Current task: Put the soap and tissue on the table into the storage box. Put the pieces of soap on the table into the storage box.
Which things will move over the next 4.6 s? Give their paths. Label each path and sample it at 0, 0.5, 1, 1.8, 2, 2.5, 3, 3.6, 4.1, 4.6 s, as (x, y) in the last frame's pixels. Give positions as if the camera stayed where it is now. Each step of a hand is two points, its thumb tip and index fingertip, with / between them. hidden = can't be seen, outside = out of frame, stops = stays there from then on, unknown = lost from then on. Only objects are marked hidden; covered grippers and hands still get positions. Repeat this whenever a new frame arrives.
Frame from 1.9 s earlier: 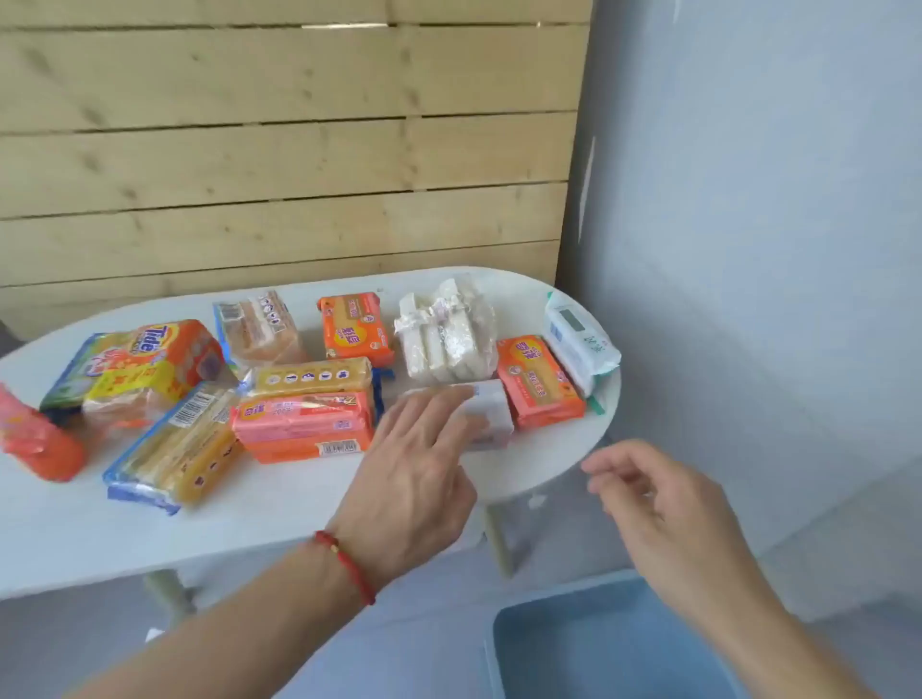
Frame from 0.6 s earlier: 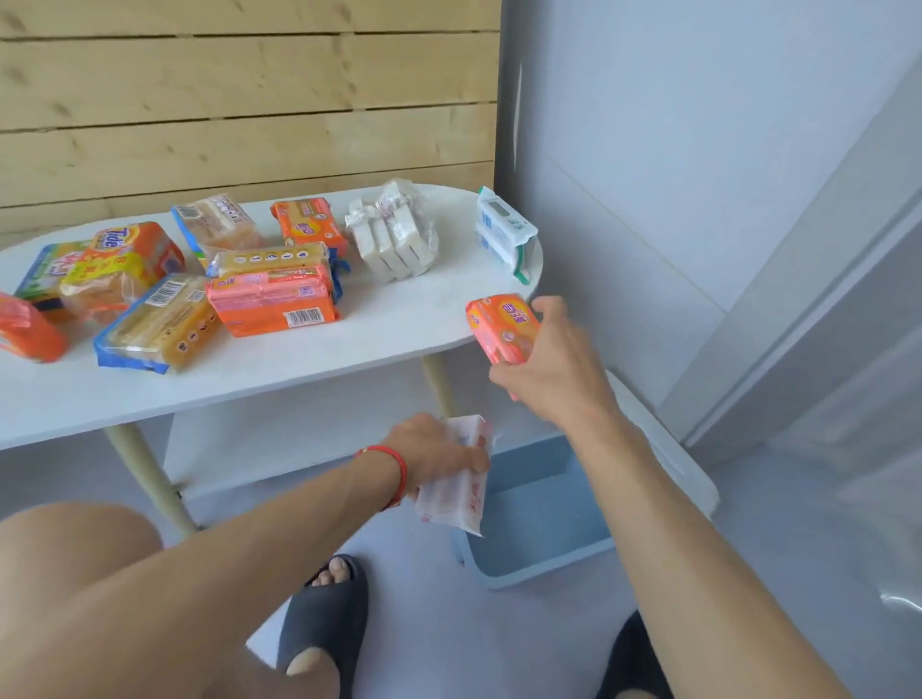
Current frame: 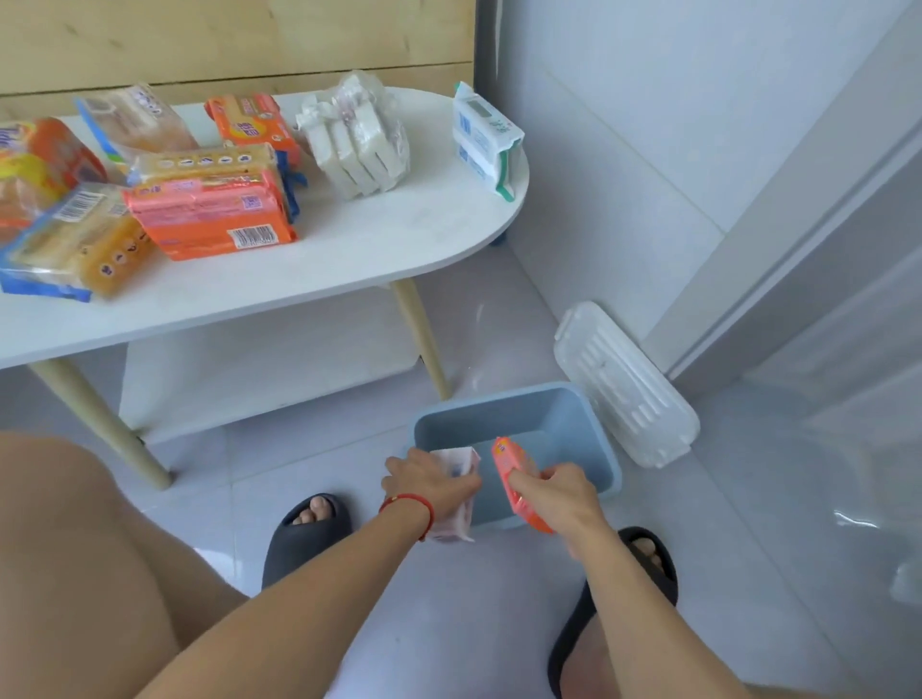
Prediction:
white tissue pack with pink print: (452, 493) (406, 528) (408, 520) (463, 527) (459, 530) (451, 528) stops
small orange soap bar: (520, 484) (463, 518) (439, 515) (417, 531) stops
yellow soap bar with blue wrapper ends and barcode: (75, 242) (75, 242) (75, 242) (75, 242) (75, 242) (75, 242) (75, 242) (109, 214) (76, 205) (415, 482)
small orange soap bar: (254, 127) (254, 127) (254, 127) (254, 127) (254, 127) (254, 127) (254, 127) (221, 114) (252, 80) (486, 443)
left hand: (483, 465)/(427, 467) (421, 502)/(386, 504) (420, 489)/(378, 500) (385, 504)/(374, 498) (385, 503)/(375, 496) (376, 399)/(377, 379) (218, 177)/(227, 163) (118, 251)/(66, 186) (80, 176)/(28, 158) (435, 493)/(422, 490)
right hand: (506, 468)/(526, 499) (433, 532)/(458, 526) (444, 506)/(425, 504) (478, 534)/(484, 515) (479, 534)/(481, 516) (410, 419)/(409, 437) (342, 188)/(326, 161) (228, 141)/(261, 107) (267, 91)/(273, 98) (498, 472)/(489, 461)

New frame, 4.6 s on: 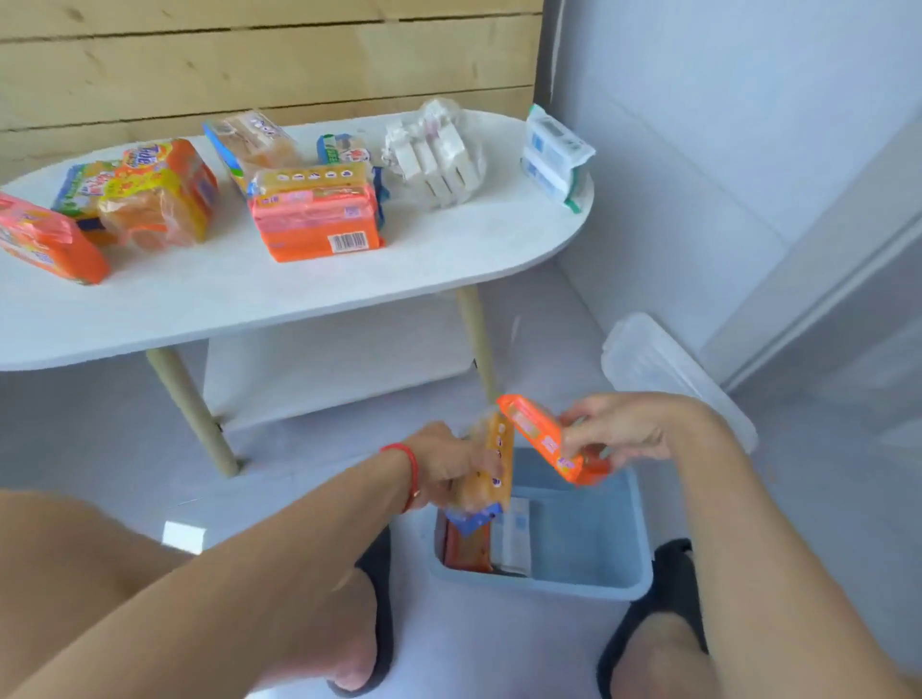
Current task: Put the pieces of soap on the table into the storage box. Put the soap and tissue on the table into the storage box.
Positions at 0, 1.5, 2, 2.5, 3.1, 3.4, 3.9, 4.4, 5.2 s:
yellow soap bar with blue wrapper ends and barcode: (481, 473) (466, 524) (460, 516) stops
small orange soap bar: (552, 438) (544, 534) (544, 534) (544, 534) (544, 534) (544, 534) (544, 534) (544, 534) hidden
large pink-orange soap bar: (50, 239) (50, 239) (50, 239) (50, 239) (99, 278) (194, 215) (424, 256) (488, 466) (514, 532)
white tissue pack with blue-green print: (556, 157) (556, 157) (556, 157) (556, 157) (556, 157) (556, 157) (542, 173) (567, 482) (552, 534)
left hand: (503, 484)/(486, 482) (425, 507)/(417, 482) (417, 425)/(415, 399) (101, 208)/(64, 166) (51, 249)/outside (158, 213)/(90, 157) (407, 266)/(395, 215) (483, 457)/(476, 428) (506, 522)/(494, 483)
right hand: (564, 465)/(551, 457) (480, 513)/(477, 512) (450, 465)/(447, 469) (173, 218)/(133, 174) (244, 140)/(253, 141) (390, 121)/(388, 134) (551, 171)/(570, 164) (573, 482)/(569, 474) (556, 538)/(564, 512)

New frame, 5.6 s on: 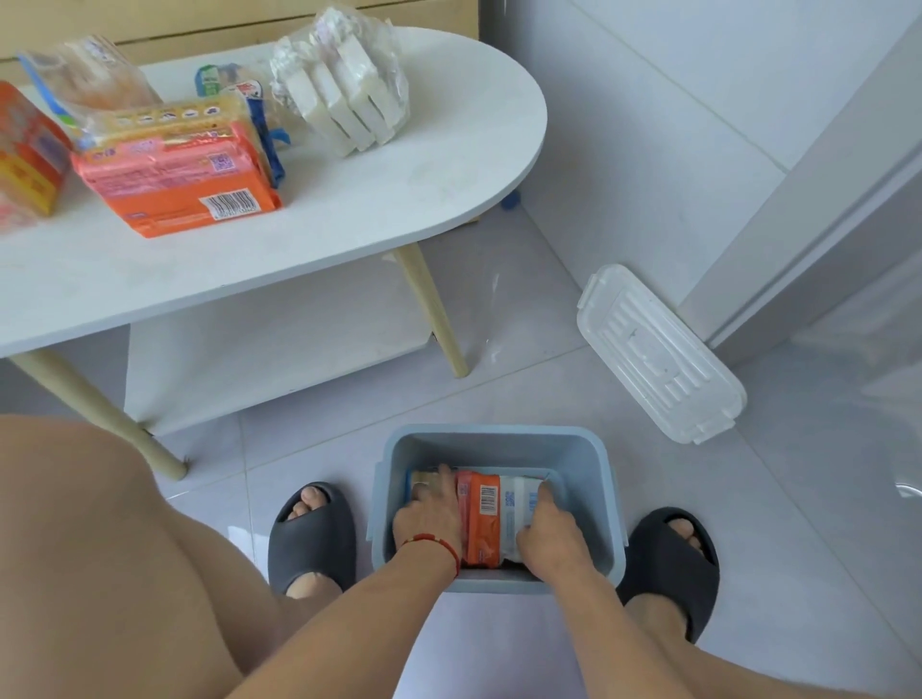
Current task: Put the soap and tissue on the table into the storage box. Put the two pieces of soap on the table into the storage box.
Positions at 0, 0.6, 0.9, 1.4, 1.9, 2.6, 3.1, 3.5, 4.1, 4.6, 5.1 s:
large pink-orange soap bar: (480, 517) (460, 528) stops
large pink-orange soap bar: (180, 182) (180, 182) (180, 182) (169, 196) (163, 238) (434, 464) (426, 462) (427, 462) (429, 461) (443, 450) (450, 468)
yellow soap bar with round icons: (170, 120) (170, 120) (170, 120) (154, 132) (254, 162) (539, 457) (527, 466) (531, 475) (532, 467) (539, 470) (545, 472)
left hand: (452, 517)/(440, 459) (342, 333)/(317, 306) (152, 200)/(89, 117) (154, 219)/(107, 168) (122, 246)/(112, 201) (410, 468)/(407, 450) (413, 464)/(408, 444) (416, 465)/(410, 441) (416, 467)/(412, 443) (435, 459)/(438, 433) (382, 491)/(382, 431)
right hand: (524, 528)/(541, 477) (380, 319)/(351, 304) (232, 213)/(191, 120) (185, 192)/(181, 130) (249, 182)/(264, 122) (565, 488)/(554, 456) (557, 508)/(543, 457) (556, 503)/(539, 464) (538, 516)/(496, 462) (455, 465)/(444, 430) (491, 499)/(467, 457)

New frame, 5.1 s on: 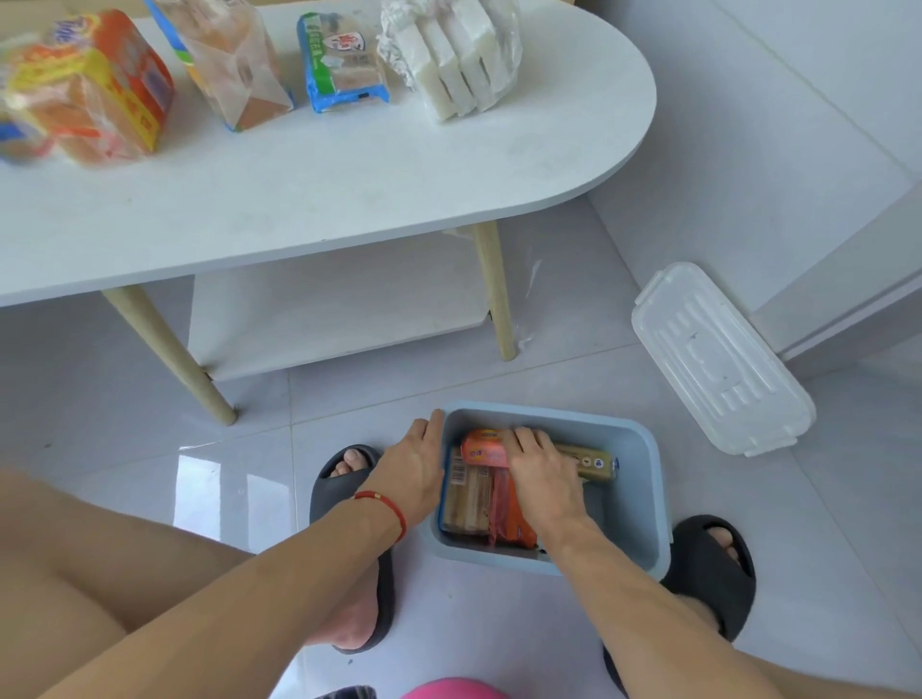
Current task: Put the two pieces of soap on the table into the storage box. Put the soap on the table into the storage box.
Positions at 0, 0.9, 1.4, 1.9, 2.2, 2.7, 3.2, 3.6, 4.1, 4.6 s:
small soap in blue-green wrapper: (341, 61) (341, 61) (341, 61) (341, 61) (341, 61) (341, 61) (337, 58) (340, 112) (478, 266) (615, 486)
left hand: (432, 461)/(436, 403) (441, 475)/(440, 415) (443, 476)/(442, 416) (441, 477)/(446, 421) (443, 477)/(448, 430) (390, 292)/(414, 285) (224, 162)/(244, 144) (222, 171)/(245, 157) (451, 344)/(460, 304) (461, 471)/(463, 459)
right hand: (534, 484)/(513, 439) (524, 496)/(500, 445) (524, 491)/(492, 443) (516, 482)/(484, 438) (504, 483)/(488, 459) (429, 286)/(438, 319) (319, 122)/(329, 57) (324, 138)/(375, 97) (451, 292)/(495, 249) (627, 503)/(636, 479)

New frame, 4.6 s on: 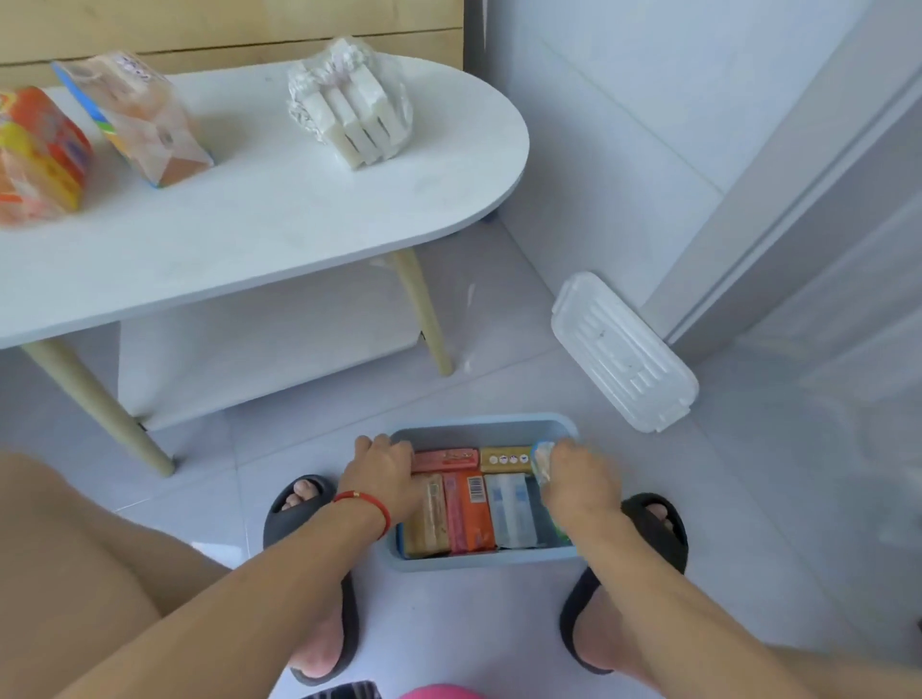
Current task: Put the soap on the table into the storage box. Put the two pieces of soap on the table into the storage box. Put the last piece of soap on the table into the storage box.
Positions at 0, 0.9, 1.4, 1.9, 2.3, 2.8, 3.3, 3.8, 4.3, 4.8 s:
small soap in blue-green wrapper: (545, 468) (544, 515) (547, 499) (542, 517) stops
orange-yellow Tide soap pack: (39, 153) (39, 153) (39, 153) (39, 153) (39, 153) (42, 155) (214, 283) (426, 483) (427, 497) (419, 503)
tan soap pack in clear and blue wrapper: (135, 118) (135, 118) (135, 118) (135, 118) (135, 118) (154, 145) (313, 253) (510, 483) (480, 503) (472, 506)
left hand: (406, 476)/(408, 467) (404, 489)/(409, 474) (404, 486)/(411, 470) (335, 325)/(362, 316) (32, 177)/(42, 143) (77, 155)/(36, 157) (234, 291)/(150, 221) (450, 478)/(406, 444) (418, 495)/(414, 466) (377, 415)/(392, 389)
right hand: (557, 483)/(563, 461) (543, 490)/(541, 473) (539, 513)/(535, 478) (441, 329)/(418, 326) (166, 198)/(130, 133) (125, 141)/(154, 94) (314, 271)/(348, 267) (512, 493)/(517, 486) (487, 504)/(490, 492) (445, 432)/(454, 438)

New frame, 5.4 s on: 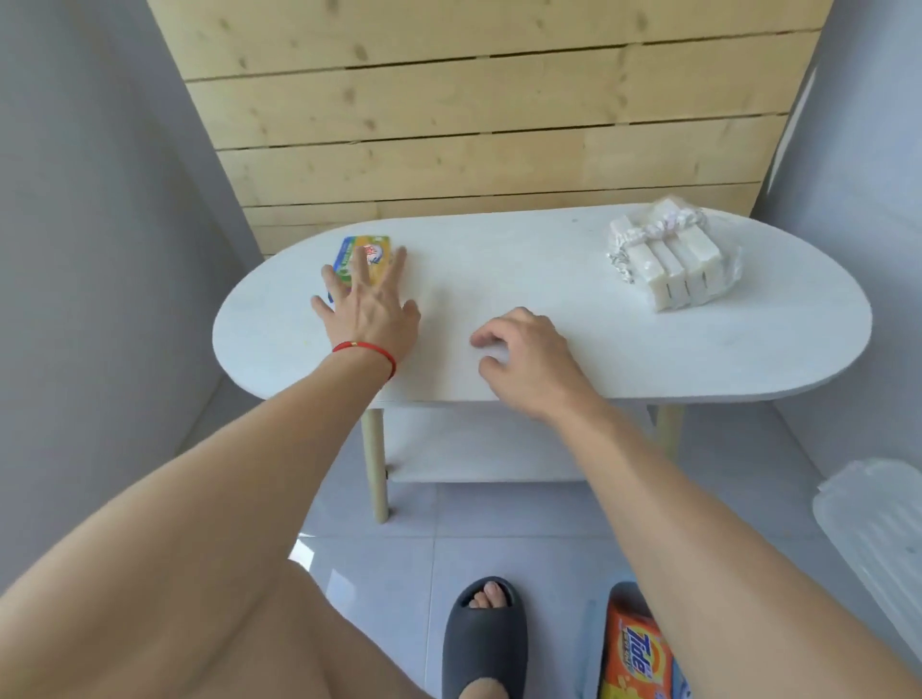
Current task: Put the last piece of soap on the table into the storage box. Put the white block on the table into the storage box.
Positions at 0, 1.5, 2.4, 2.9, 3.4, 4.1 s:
yellow soap in green-blue wrapper: (362, 265) (719, 636) (672, 626) stops
white blocks in clear plastic bag: (673, 257) (673, 257) (673, 257) (673, 257) (673, 257) (725, 313)
left hand: (409, 304)/(394, 260) (663, 591)/(629, 570) (636, 660)/(649, 617) (697, 496)/(719, 481) (592, 308)/(598, 268) (659, 338)/(669, 333)
right hand: (496, 360)/(476, 346) (730, 670)/(745, 637) outside/(682, 641) (771, 489)/(750, 454) (631, 251)/(671, 202) (697, 294)/(742, 296)

